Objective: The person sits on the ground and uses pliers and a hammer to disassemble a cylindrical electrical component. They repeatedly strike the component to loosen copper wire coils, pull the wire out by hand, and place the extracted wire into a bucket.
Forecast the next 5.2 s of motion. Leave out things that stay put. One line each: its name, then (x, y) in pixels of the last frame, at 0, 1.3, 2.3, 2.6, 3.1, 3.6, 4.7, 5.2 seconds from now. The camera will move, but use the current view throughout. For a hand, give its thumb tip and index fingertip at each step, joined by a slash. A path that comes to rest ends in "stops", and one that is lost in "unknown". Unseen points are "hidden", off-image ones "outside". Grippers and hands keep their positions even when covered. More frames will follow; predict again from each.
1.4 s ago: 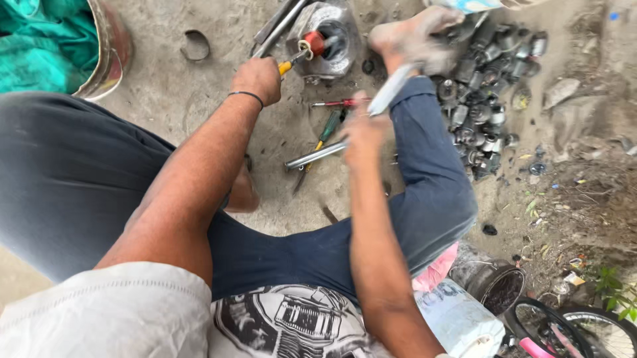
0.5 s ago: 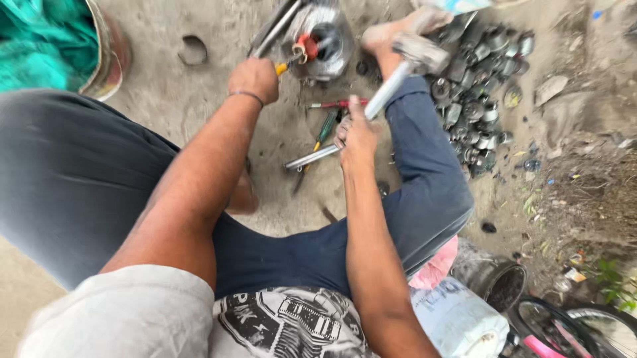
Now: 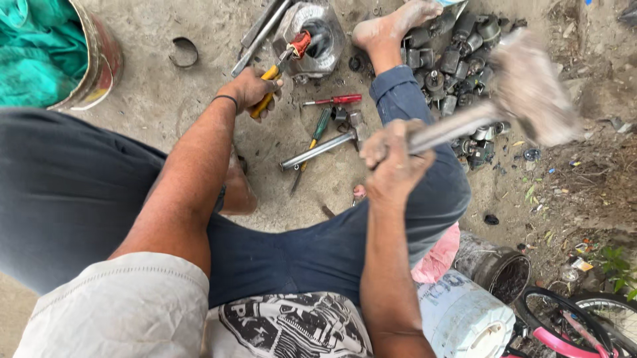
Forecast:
yellow-handled pliers: (270, 80) (274, 84) (280, 37) (274, 43) (263, 73) (203, 30) (235, 51) hidden
spool wound with copper wire: (300, 44) (298, 45) outside (342, 50) (333, 93) (270, 41) (296, 72) hidden
metal-handled hammer: (483, 112) (499, 130) (297, 121) (339, 134) stops
loose bundle of copper wire: hidden hidden hidden hidden hidden (383, 113) (354, 109) (363, 111)
left hand: (286, 81)/(279, 92) (288, 93)/(277, 104) (289, 70)/(289, 61) (275, 81)/(279, 64) (252, 94)/(249, 72) (186, 54)/(186, 27) (213, 64)/(222, 34) unknown
right hand: (401, 121)/(403, 134) (338, 39)/(344, 56) (289, 137)/(305, 131) (344, 108)/(380, 68) (322, 103)/(335, 81) (349, 94)/(355, 100) (301, 102)/(316, 64) (323, 89)/(324, 99)

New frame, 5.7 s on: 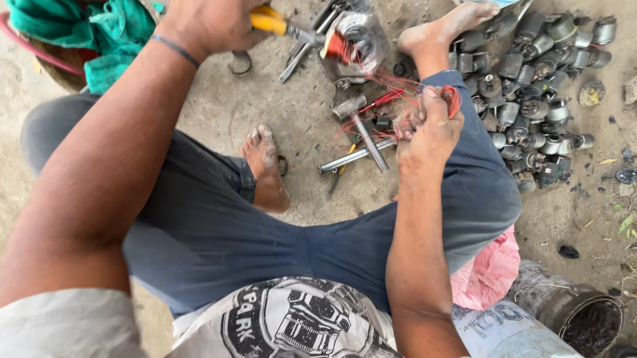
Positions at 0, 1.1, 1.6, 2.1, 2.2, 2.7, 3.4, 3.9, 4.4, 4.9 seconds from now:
yellow-handled pliers: hidden (289, 82) (303, 83) (314, 84) (313, 86) (313, 91) (318, 91) (314, 89) (305, 79) (301, 81)
spool wound with copper wire: hidden (331, 80) (336, 67) (343, 64) (342, 63) (341, 71) (337, 66) (343, 70) (338, 72) (330, 68)
metal-handled hammer: (361, 127) (361, 127) (366, 110) (385, 98) (409, 69) (354, 41) (340, 49) (384, 18) (390, 14) (371, 94)
loose bundle of copper wire: (447, 99) (330, 102) (344, 89) stops
right hand: (427, 91)/(428, 110) (308, 113)/(314, 104) (357, 134)/(374, 123) (386, 116)/(379, 125) (420, 98)/(411, 106) (358, 77)/(365, 91) (348, 85)/(352, 101) (382, 77)/(377, 91) (383, 74)/(385, 80) (351, 117)/(357, 130)

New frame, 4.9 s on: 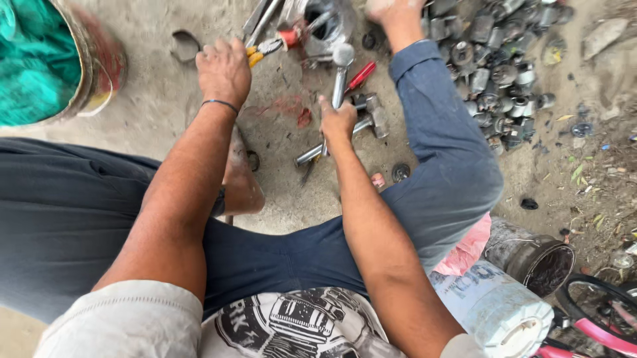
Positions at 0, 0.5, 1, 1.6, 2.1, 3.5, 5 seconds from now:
yellow-handled pliers: (257, 55) (242, 14) (216, 59) (199, 36) (197, 40) (206, 30) (222, 33)
spool wound with copper wire: (289, 37) (305, 12) (286, 73) (278, 55) (271, 58) (280, 43) (291, 40)
metal-handled hammer: (339, 84) (317, 175) stops
loose bundle of copper wire: (303, 116) (288, 75) (255, 189) (270, 167) (268, 193) (287, 94) (310, 201)
left hand: (235, 55)/(232, 52) (211, 16)/(214, 6) (183, 62)/(185, 43) (157, 30)/(153, 12) (159, 31)/(162, 12) (177, 49)/(179, 9) (201, 39)/(190, 16)
right hand: (318, 93)/(325, 107) (342, 77)/(356, 79) (297, 82)/(298, 76) (371, 64)/(365, 89) (312, 87)/(319, 50) (329, 74)/(339, 51) (311, 71)/(321, 66)

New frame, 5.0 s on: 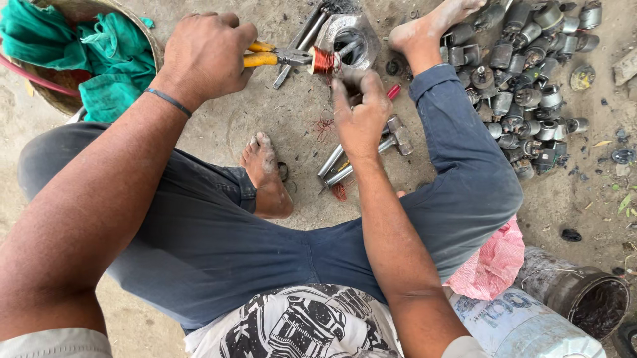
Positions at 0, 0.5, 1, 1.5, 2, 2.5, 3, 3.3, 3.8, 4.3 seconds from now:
yellow-handled pliers: (267, 56) (266, 52) (251, 36) (262, 59) (253, 35) (250, 29) (260, 37) (251, 31) (267, 53) hidden
spool wound with copper wire: (322, 61) (326, 65) (309, 40) (320, 74) (310, 30) (309, 24) (321, 33) (307, 27) (322, 56) hidden
left hand: (249, 60)/(243, 42) (251, 60)/(248, 39) (231, 49)/(230, 26) (247, 70)/(250, 41) (237, 46)/(233, 27) (244, 40)/(230, 25) (247, 50)/(240, 31) (236, 42)/(228, 26) (246, 58)/(244, 42) unknown
right hand: (338, 85)/(347, 80) (370, 77)/(365, 68) (365, 91)/(361, 86) (381, 94)/(373, 63) (355, 88)/(347, 80) (346, 94)/(344, 84) (320, 93)/(313, 89) (324, 89)/(327, 82) (348, 73)/(350, 78) (349, 91)/(350, 95)

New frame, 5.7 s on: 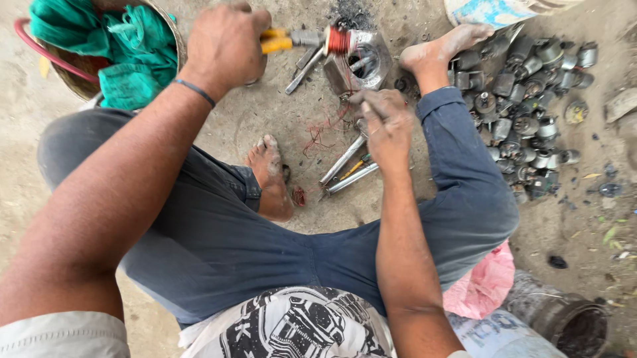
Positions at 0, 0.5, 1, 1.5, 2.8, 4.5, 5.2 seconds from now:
yellow-handled pliers: (282, 41) (269, 40) (280, 65) hidden hidden hidden (289, 84)
spool wound with copper wire: (337, 41) (322, 45) (330, 77) hidden hidden hidden (349, 100)
left hand: (254, 43)/(254, 33) (247, 50)/(248, 32) (263, 67)/(269, 48) unknown
right hand: (359, 104)/(350, 97) (377, 105)/(380, 85) (366, 100)/(358, 96) (399, 108)/(388, 100) (405, 94)/(397, 88) (425, 93)/(420, 84) (336, 116)/(350, 88)

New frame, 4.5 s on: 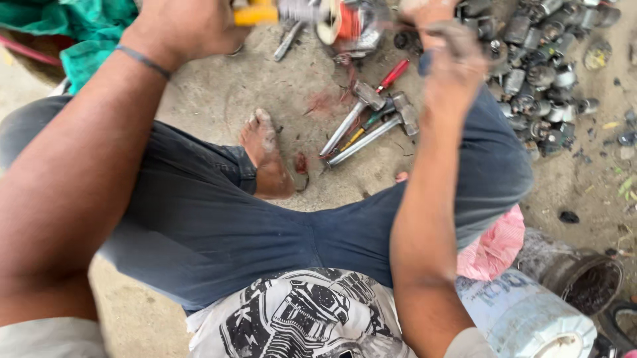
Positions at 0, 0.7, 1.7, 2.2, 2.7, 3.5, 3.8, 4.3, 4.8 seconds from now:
yellow-handled pliers: hidden (272, 46) (323, 71) (523, 86) (372, 104) (345, 107) (357, 103) (321, 112) (318, 119)
spool wound with copper wire: hidden (340, 59) (311, 24) (291, 1) (308, 33) (302, 11) (304, 23) (280, 42) (287, 61)
right hand: (426, 43)/(420, 32) (327, 78)/(341, 44) (334, 66)/(336, 58) (544, 75)/(526, 34) (343, 106)/(363, 66) (333, 123)/(351, 103) (338, 120)/(342, 107) (312, 142)/(305, 125) (309, 146)/(310, 140)

